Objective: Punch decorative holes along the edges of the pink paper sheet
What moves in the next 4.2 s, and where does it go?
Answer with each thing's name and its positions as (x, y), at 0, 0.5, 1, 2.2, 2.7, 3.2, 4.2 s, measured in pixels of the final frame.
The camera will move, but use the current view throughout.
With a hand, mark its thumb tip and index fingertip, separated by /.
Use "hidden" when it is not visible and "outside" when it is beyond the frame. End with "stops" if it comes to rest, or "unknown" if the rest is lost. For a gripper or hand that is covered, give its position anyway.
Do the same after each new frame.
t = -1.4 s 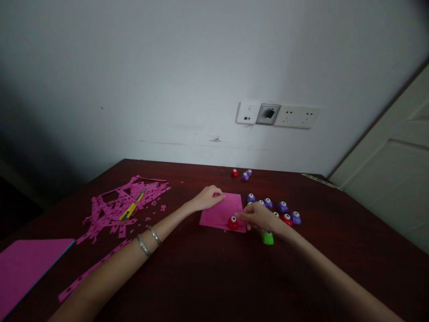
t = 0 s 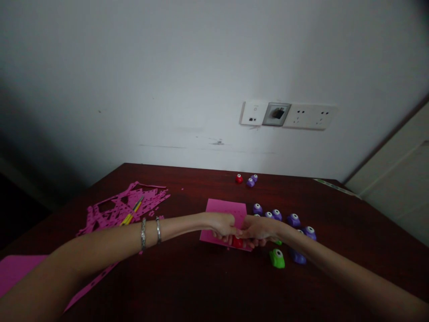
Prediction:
small pink paper sheet with punched edges: (230, 210) (230, 210) (230, 210) (227, 221) (227, 220) (230, 204) (229, 201)
red craft punch: (237, 241) (237, 243) (238, 244) (239, 242) (241, 234) (245, 219) (245, 222)
left hand: (243, 233)/(231, 248) (245, 237)/(230, 247) (243, 237)/(231, 247) (221, 230)/(219, 221) (220, 208)/(213, 211) (221, 194)/(216, 210) (220, 198)/(218, 198)
right hand: (236, 237)/(249, 245) (232, 239)/(247, 246) (235, 237)/(250, 249) (235, 244)/(245, 248) (239, 234)/(246, 240) (242, 221)/(250, 226) (242, 223)/(251, 227)

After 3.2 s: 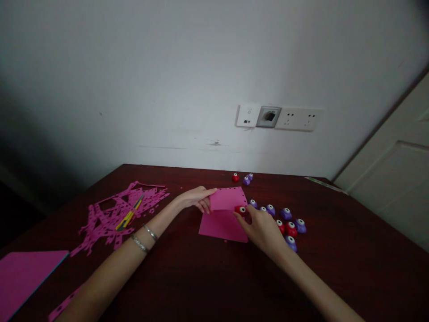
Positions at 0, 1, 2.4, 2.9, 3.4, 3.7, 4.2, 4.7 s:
small pink paper sheet with punched edges: (227, 199) (226, 196) (225, 215) stops
red craft punch: (241, 211) (241, 214) hidden (276, 201) stops
left hand: (218, 189)/(214, 205) (218, 193)/(216, 193) (217, 209)/(212, 210) (215, 207)/(213, 200) (212, 198)/(212, 200) (211, 195)/(213, 198) (234, 180)/(228, 175) (239, 181)/(231, 176)

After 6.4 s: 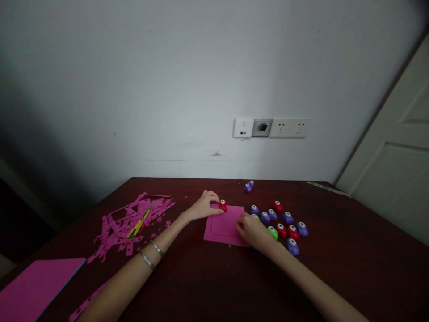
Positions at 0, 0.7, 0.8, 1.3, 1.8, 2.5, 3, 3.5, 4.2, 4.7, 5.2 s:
small pink paper sheet with punched edges: (227, 223) (227, 223) (227, 223) (227, 223) (227, 224) (227, 222) (228, 210) (231, 210) stops
red craft punch: (223, 206) (228, 211) (228, 212) (237, 216) (241, 232) (238, 233) (243, 228) (245, 226) stops
left hand: (224, 212)/(221, 207) (227, 218)/(227, 214) (226, 217)/(227, 213) (223, 217)/(222, 211) (219, 218)/(216, 210) (216, 211)/(217, 209) (215, 203)/(214, 206) stops
right hand: (239, 225)/(240, 231) (227, 214)/(234, 226) (226, 213)/(233, 224) (235, 216)/(241, 228) (242, 236)/(244, 244) (239, 236)/(238, 245) (244, 232)/(246, 240) (244, 231)/(251, 241) stops

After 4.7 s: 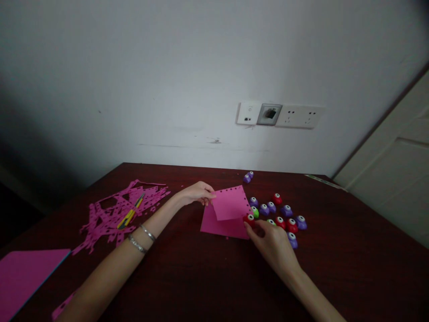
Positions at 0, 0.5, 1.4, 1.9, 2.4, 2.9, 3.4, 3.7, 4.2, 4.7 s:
small pink paper sheet with punched edges: (231, 203) (231, 202) (230, 203) (233, 207) (233, 209) (232, 209) (231, 212) (231, 212) (231, 211) (227, 212)
red craft punch: (249, 219) (249, 219) (250, 219) (245, 222) (245, 225) (244, 225) (244, 230) (244, 229) (245, 227) (237, 225)
right hand: (247, 224)/(252, 235) (247, 223)/(252, 233) (248, 223)/(252, 233) (244, 226)/(250, 237) (245, 229)/(245, 229) (244, 230)/(245, 233) (244, 234)/(248, 239) (244, 232)/(250, 240) (243, 228)/(249, 238) (237, 227)/(242, 234)

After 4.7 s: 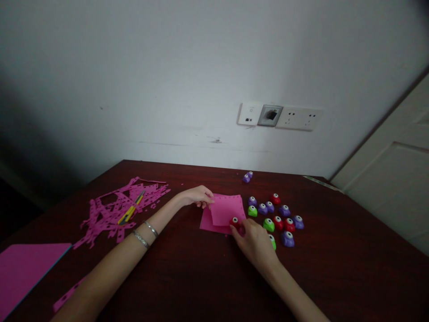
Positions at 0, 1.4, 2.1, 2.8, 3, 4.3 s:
left hand: (216, 203)/(212, 204) (221, 208)/(215, 213) (220, 208)/(219, 213) (237, 217)/(225, 228) (238, 219)/(225, 226) (219, 217)/(215, 211)
right hand: (236, 225)/(240, 232) (232, 216)/(240, 226) (227, 215)/(238, 224) (227, 217)/(239, 228) (226, 217)/(239, 229) (231, 215)/(238, 222)

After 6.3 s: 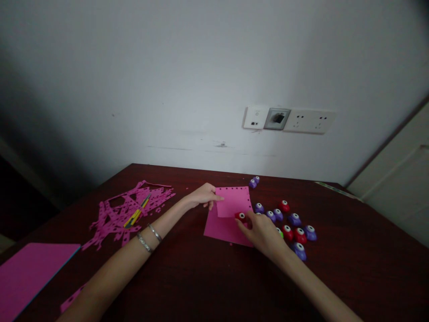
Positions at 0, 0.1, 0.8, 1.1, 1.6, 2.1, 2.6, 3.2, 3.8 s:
small pink paper sheet with punched edges: (233, 202) (235, 201) (235, 200) (234, 199) (227, 196) (228, 217) stops
red craft punch: (241, 218) (241, 218) (242, 218) (242, 217) (250, 211) (274, 200) (272, 203) stops
left hand: (226, 200)/(221, 204) (227, 199)/(223, 203) (226, 197)/(221, 202) (225, 196)/(221, 199) (219, 193)/(214, 196) (220, 211)/(211, 210) (218, 214)/(211, 210) (219, 204)/(215, 203) (217, 201)/(215, 202)
right hand: (240, 219)/(245, 226) (240, 219)/(246, 225) (239, 219)/(247, 223) (241, 219)/(247, 222) (247, 214)/(255, 221) (273, 200)/(277, 204) (270, 203)/(275, 204) (270, 198)/(272, 200) (241, 224)/(237, 229)

